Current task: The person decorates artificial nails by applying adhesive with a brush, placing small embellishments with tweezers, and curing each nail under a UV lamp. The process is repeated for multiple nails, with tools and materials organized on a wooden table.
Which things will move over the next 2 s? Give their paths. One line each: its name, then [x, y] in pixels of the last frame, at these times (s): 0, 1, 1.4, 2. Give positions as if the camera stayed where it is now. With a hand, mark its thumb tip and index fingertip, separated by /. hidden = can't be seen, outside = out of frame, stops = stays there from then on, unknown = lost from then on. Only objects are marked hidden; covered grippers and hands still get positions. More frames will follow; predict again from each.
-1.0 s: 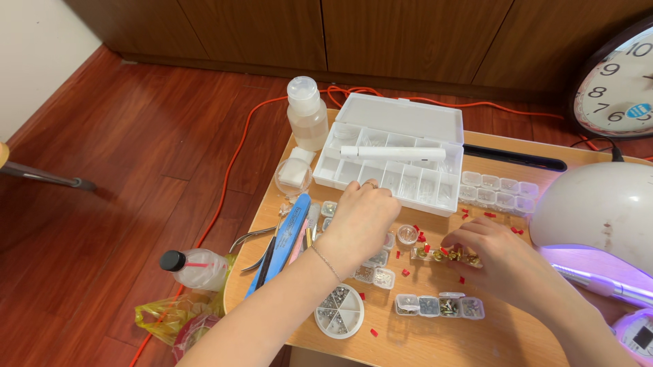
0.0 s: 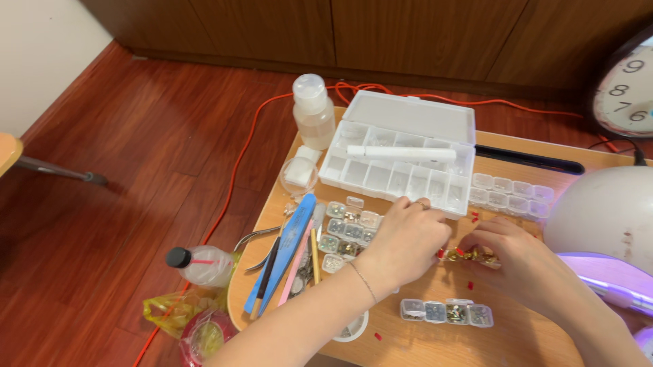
red artificial nail on gold holder: [441, 254] [248, 294] [260, 287] [269, 288]
black tweezers: [269, 267] [269, 267] [269, 267] [283, 286]
pink stick tool: [296, 263] [296, 263] [295, 280] [299, 294]
left hand: [433, 246]/[435, 247] [239, 303]/[239, 301] [253, 295]/[251, 292] [262, 297]/[263, 293]
right hand: [467, 266]/[465, 256] [309, 240]/[295, 246] [309, 257]/[301, 266] [316, 267]/[310, 275]

